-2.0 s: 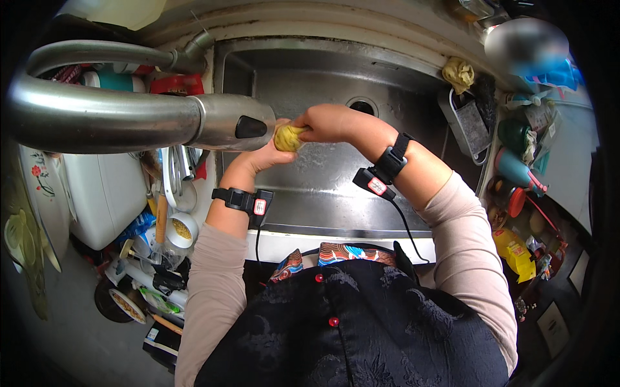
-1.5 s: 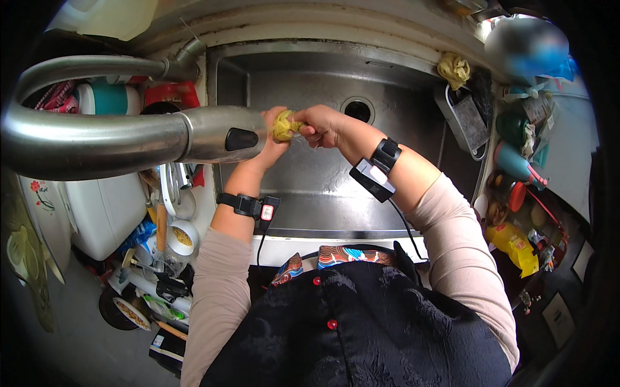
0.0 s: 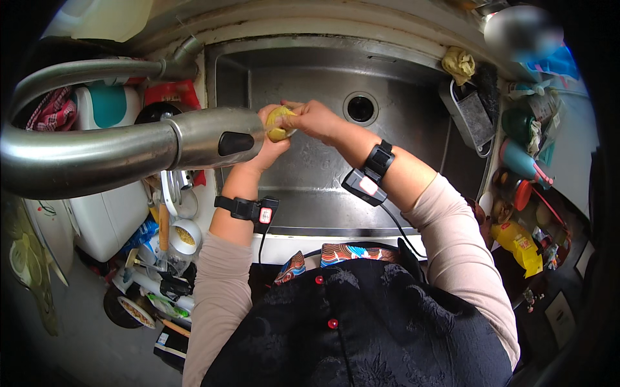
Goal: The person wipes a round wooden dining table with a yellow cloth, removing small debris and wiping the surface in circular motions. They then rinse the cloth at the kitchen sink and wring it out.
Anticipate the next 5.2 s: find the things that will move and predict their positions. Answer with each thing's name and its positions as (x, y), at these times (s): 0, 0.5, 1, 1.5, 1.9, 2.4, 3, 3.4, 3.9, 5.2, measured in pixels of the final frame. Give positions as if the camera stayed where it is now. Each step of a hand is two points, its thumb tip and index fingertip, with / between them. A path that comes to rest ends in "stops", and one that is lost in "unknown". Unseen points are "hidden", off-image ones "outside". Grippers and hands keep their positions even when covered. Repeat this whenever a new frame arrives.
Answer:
yellow cloth: (279, 123) (281, 133) (288, 122) (284, 125) (318, 77) (293, 116) (299, 120) (285, 119) (314, 114) (305, 135)
clear stemmed glass: (277, 128) (279, 136) (284, 128) (280, 130) (271, 129) (277, 133) (288, 135) (286, 135) (283, 125) (282, 131)
left hand: (289, 137)/(280, 106) (294, 149)/(287, 118) (298, 137)/(283, 106) (299, 141)/(284, 113) (291, 141)/(274, 115) (297, 137)/(279, 112) (299, 147)/(290, 119) (299, 150)/(288, 117) (299, 137)/(276, 109) (287, 138)/(284, 108)
right hand: (275, 122)/(276, 126) (291, 138)/(284, 124) (283, 118)/(284, 128) (290, 118)/(286, 118) (327, 81)/(317, 76) (298, 102)/(300, 113) (294, 130)/(295, 116) (290, 128)/(283, 117) (302, 104)/(302, 102) (286, 111)/(283, 118)

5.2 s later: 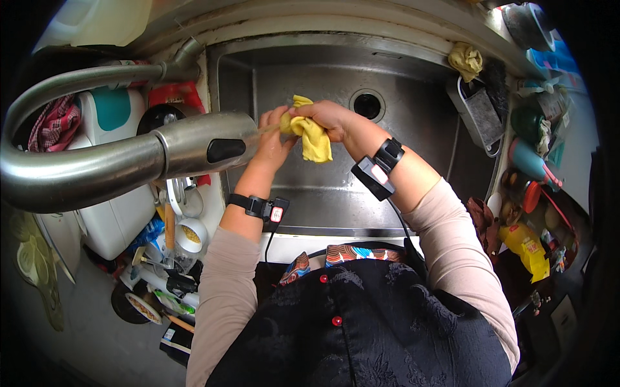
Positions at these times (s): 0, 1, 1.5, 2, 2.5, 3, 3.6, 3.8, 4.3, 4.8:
yellow cloth: (310, 134) (307, 143) (310, 141) (309, 141) (304, 139) stops
left hand: (292, 137)/(288, 107) (297, 140)/(291, 112) (294, 139)/(290, 108) (293, 137)/(286, 109) (298, 140)/(287, 109) (300, 150)/(294, 114) (295, 148)/(286, 112) (294, 140)/(286, 108) (294, 146)/(286, 115) (300, 144)/(292, 114)
right hand: (290, 110)/(288, 117) (290, 126)/(289, 131) (289, 116)/(286, 125) (290, 116)/(289, 126) (294, 138)/(296, 138) (290, 135)/(290, 137) (286, 132)/(286, 135) stops

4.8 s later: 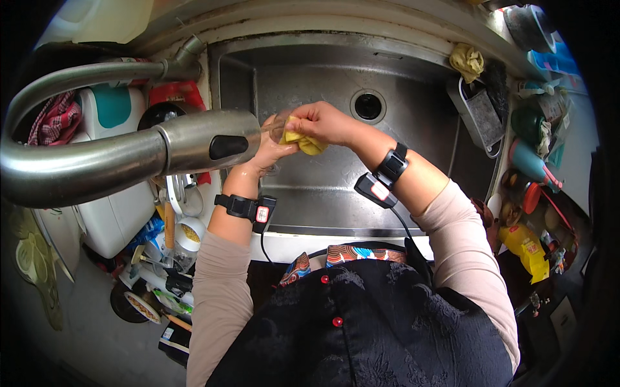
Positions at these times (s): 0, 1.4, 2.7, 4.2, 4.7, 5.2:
yellow cloth: (302, 140) (311, 137) (301, 119) (302, 150) (326, 130) (307, 152)
clear stemmed glass: (280, 130) (291, 131) (286, 138) (283, 116) (280, 135) (285, 134)
left hand: (301, 143)/(293, 113) (290, 137)/(293, 105) (291, 159)/(292, 132) (287, 112)/(273, 103) (261, 119)/(260, 122) (264, 124)/(280, 126)
right hand: (288, 127)/(286, 131) (293, 102)/(286, 115) (307, 137)/(295, 140) (288, 141)/(291, 141) (331, 101)/(312, 106) (307, 115)/(305, 130)

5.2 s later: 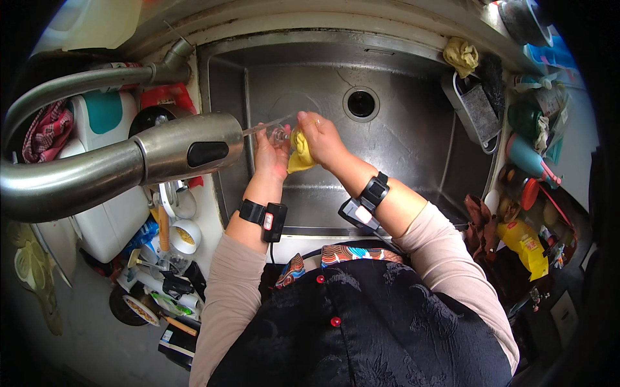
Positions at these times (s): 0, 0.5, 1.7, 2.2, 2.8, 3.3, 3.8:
yellow cloth: (299, 152) (328, 130) (213, 50) (378, 149) (375, 207) (355, 216) (365, 199)
clear stemmed glass: (277, 134) (274, 132) (290, 137) (289, 153) (331, 174) (323, 178) (264, 176)
left hand: (256, 124)/(272, 126) (288, 129)/(262, 111) (298, 154)/(284, 125) (296, 161)/(279, 134) (317, 152)/(326, 159) (309, 162)/(316, 162) (289, 188)/(256, 159)
right hand: (298, 114)/(296, 129) (333, 101)/(323, 112) (175, 57)/(164, 31) (370, 117)/(358, 114) (359, 207)/(345, 164) (341, 217)/(321, 173) (349, 195)/(339, 175)

